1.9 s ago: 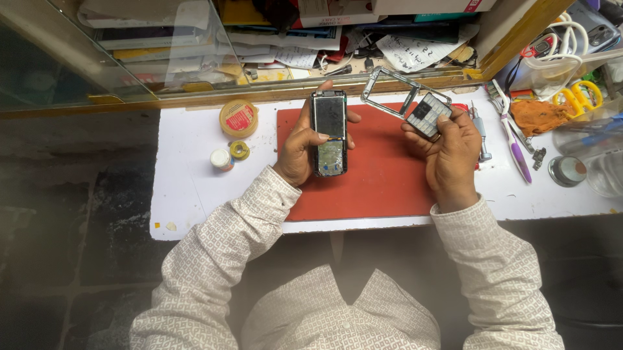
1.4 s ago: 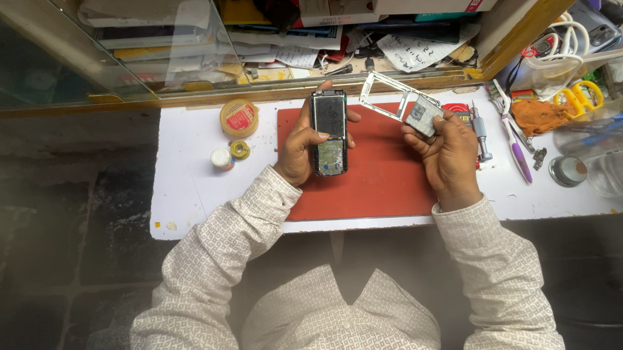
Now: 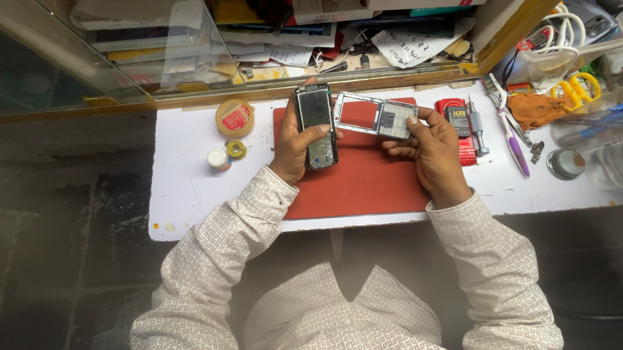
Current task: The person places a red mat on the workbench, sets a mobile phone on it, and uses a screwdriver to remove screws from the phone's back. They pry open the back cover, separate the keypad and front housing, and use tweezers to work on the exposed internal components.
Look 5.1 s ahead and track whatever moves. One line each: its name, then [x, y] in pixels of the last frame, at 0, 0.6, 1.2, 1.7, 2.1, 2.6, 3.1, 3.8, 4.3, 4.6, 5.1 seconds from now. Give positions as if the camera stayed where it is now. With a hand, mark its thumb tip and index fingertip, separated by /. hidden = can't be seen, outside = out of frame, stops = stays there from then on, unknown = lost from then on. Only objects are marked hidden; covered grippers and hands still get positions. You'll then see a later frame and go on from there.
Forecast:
black mobile phone body: [316, 127] [315, 126] [315, 126] [319, 127] [325, 130] [334, 126] [339, 125] [346, 124] [345, 124] [341, 124] [335, 121]
silver front housing with keypad: [376, 117] [376, 119] [377, 119] [387, 112] [393, 109] [341, 140] [192, 164] [183, 169] [187, 168] [181, 170] [177, 173]
white keypad membrane sheet: [320, 153] [320, 150] [320, 151] [322, 152] [326, 152] [332, 149] [339, 146] [344, 147] [345, 146] [341, 146] [340, 142]
left hand: [326, 130]/[313, 78] [323, 128]/[312, 79] [323, 128]/[313, 79] [320, 124]/[318, 78] [314, 109]/[325, 85] [328, 110]/[335, 86] [332, 100]/[342, 84] [338, 99]/[347, 82] [336, 99]/[348, 86] [328, 100]/[344, 87] [316, 99]/[335, 81]
right hand: [413, 116]/[404, 113] [408, 120]/[401, 122] [406, 120]/[403, 115] [418, 114]/[418, 105] [424, 113]/[423, 103] [378, 146]/[377, 124] [199, 182]/[200, 158] [203, 205]/[197, 185] [203, 192]/[196, 188] [190, 200]/[187, 195] [294, 222]/[285, 213]

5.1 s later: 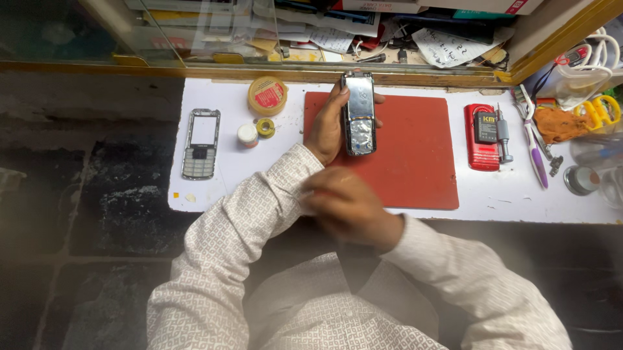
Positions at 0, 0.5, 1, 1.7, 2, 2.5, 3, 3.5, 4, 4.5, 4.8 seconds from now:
black mobile phone body: [359, 114] [361, 118] [365, 121] [371, 127] [372, 128] [372, 130] [371, 131] [376, 134] [363, 124] stops
white keypad membrane sheet: [361, 135] [366, 141] [372, 144] [373, 150] [373, 151] [370, 153] [370, 153] [371, 159] [361, 162] [467, 119] [445, 130]
left hand: [344, 88]/[364, 73] [340, 97]/[361, 75] [346, 103]/[365, 85] [355, 109]/[375, 87] [357, 110]/[375, 87] [359, 114]/[375, 90] [359, 113]/[375, 91] [373, 145]/[377, 97] [362, 130]/[357, 88] [358, 124]/[355, 85] [354, 115]/[357, 86]
right hand: [314, 207]/[307, 197] [387, 152]/[382, 139] [380, 164]/[384, 137] [376, 163]/[383, 136] [376, 164]/[383, 138] [378, 162]/[383, 140] [377, 164]/[380, 145] [375, 161]/[384, 157] [372, 172]/[376, 165] [466, 131]/[467, 133] [445, 138]/[447, 137]

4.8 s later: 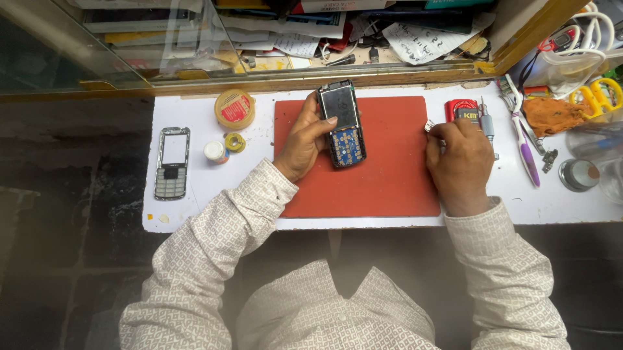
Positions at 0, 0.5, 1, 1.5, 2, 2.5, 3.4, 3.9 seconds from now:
left hand: [332, 120]/[336, 88] [329, 115]/[339, 90] [333, 118]/[341, 90] [331, 110]/[331, 99] [335, 110]/[335, 103] [333, 110]/[335, 88] [320, 102]/[330, 81] [312, 104]/[330, 80]
right hand: [433, 135]/[434, 134] [428, 132]/[431, 128] [418, 136]/[421, 129] [412, 142]/[413, 132] [418, 136]/[420, 130] [451, 122]/[453, 120] [461, 119]/[465, 119] [574, 139]/[579, 135]

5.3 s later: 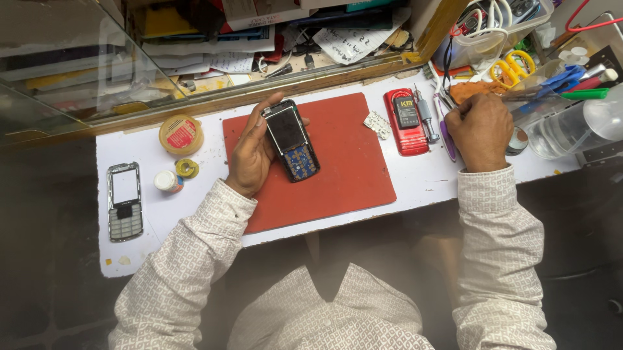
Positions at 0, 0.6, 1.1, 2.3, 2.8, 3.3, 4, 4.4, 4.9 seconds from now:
black mobile phone body: [291, 141] [286, 137] [282, 133] [278, 138] [277, 138] [283, 138] [287, 137] stops
curved metal tweezers: [450, 101] [431, 120] [323, 160] [322, 160] [323, 160] [336, 143] [350, 140] [347, 137] [344, 142]
left hand: [259, 116]/[282, 94] [249, 109]/[275, 92] [234, 105]/[268, 89] [234, 109]/[277, 99] [233, 110]/[277, 99] [258, 118]/[283, 102] [296, 162]/[286, 88] [252, 107]/[290, 105] [256, 112]/[293, 108]
right hand: [456, 111]/[465, 113] [427, 122]/[424, 104] [342, 171]/[332, 152] [346, 169]/[331, 157] [347, 166]/[335, 156] [358, 155]/[353, 134] [364, 153]/[360, 138] [362, 150]/[357, 134] [356, 153]/[352, 137]

